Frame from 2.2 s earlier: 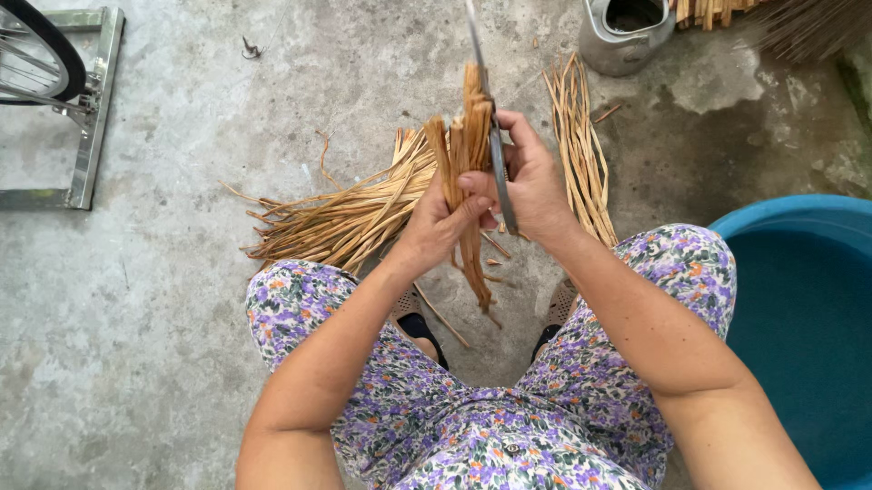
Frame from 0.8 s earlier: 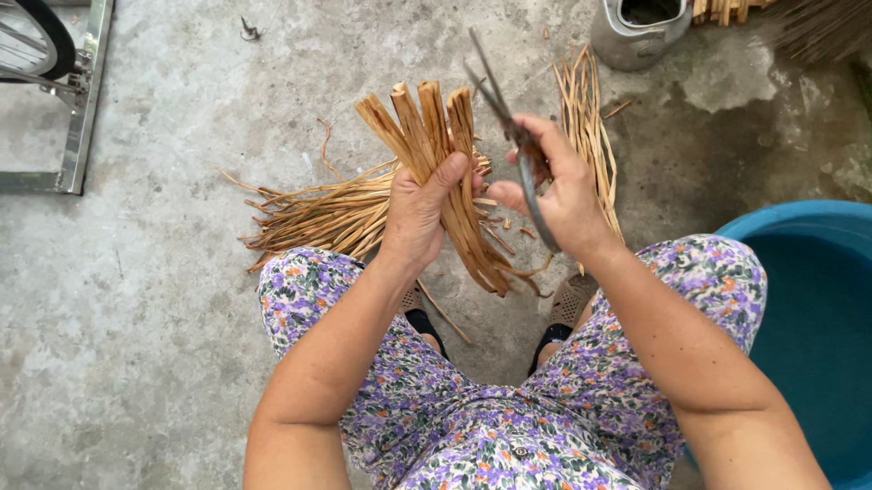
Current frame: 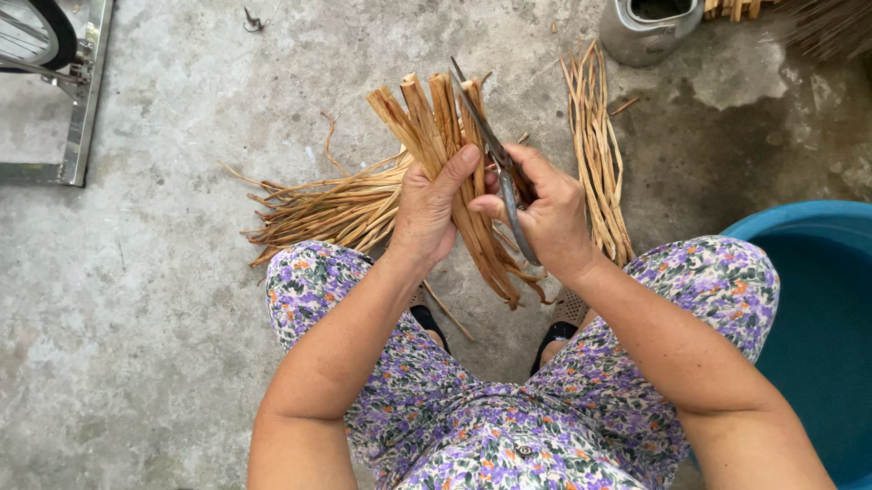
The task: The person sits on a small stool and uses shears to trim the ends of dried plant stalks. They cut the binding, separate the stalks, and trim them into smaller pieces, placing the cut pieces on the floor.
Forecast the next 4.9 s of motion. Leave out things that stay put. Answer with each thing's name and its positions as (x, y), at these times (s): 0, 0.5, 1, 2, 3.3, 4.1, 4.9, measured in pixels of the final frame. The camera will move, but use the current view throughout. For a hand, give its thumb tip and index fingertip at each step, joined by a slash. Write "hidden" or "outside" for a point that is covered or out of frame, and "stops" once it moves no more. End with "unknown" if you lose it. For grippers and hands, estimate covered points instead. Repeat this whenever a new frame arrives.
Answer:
metal shears: (500, 157) (537, 132) (569, 125) (569, 123) (531, 142) (550, 136) (582, 124)
small bunch of dried stalks: (454, 177) (459, 177) (475, 181) (477, 188) (452, 171) (487, 185) (457, 174)
left hand: (469, 153)/(475, 148) (473, 158)/(479, 147) (494, 167)/(505, 146) (501, 183)/(501, 168) (476, 159)/(476, 150) (505, 178)/(518, 175) (477, 157)/(483, 159)
right hand: (469, 208)/(496, 147) (491, 178)/(510, 137) (512, 161)/(537, 124) (517, 165)/(543, 121) (486, 183)/(504, 149) (507, 170)/(529, 131) (518, 160)/(549, 120)

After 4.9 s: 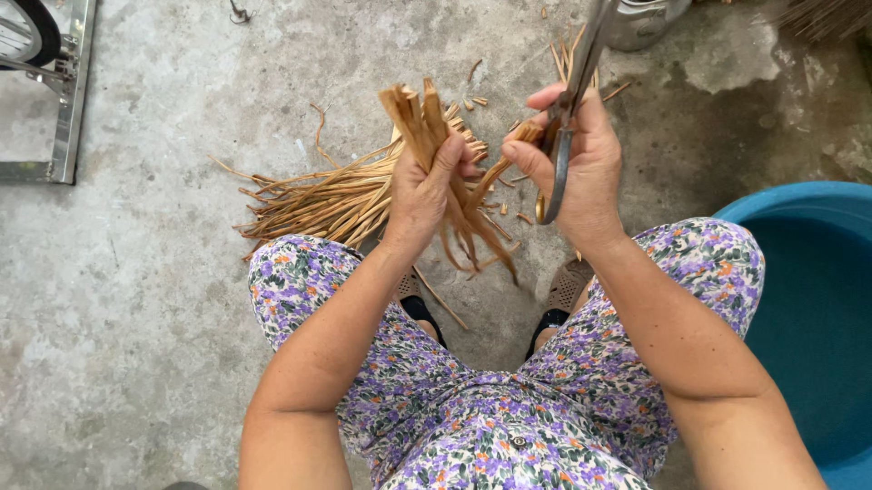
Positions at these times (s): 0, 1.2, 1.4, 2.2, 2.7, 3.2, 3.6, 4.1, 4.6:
metal shears: (567, 109) (561, 114) (566, 109) (561, 112) (558, 113) (489, 150) (484, 155) (540, 133) (527, 118)
small bunch of dried stalks: (443, 163) (456, 175) (459, 179) (455, 178) (457, 176) (437, 165) (435, 167) (447, 167) (475, 172)
left hand: (463, 145)/(470, 148) (490, 170)/(487, 166) (488, 171)/(493, 161) (481, 164)/(485, 156) (488, 169)/(487, 155) (461, 148)/(459, 136) (457, 148)/(454, 139) (461, 142)/(479, 146) (505, 176)/(490, 137)
right hand: (503, 148)/(533, 105) (506, 150)/(528, 106) (512, 143)/(531, 104) (507, 151)/(522, 107) (505, 153)/(524, 105) (464, 200)/(485, 143) (460, 201)/(479, 152) (489, 161)/(507, 129) (485, 151)/(505, 112)

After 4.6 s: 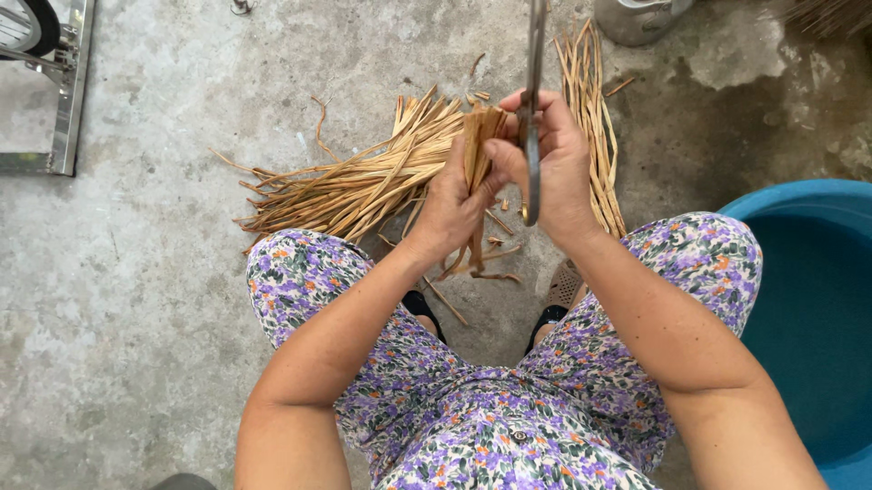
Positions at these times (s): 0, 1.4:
metal shears: (530, 112) (488, 143)
small bunch of dried stalks: (477, 166) (436, 154)
left hand: (507, 170)/(492, 130) (450, 128)/(453, 124)
right hand: (488, 145)/(508, 105) (460, 194)/(487, 136)

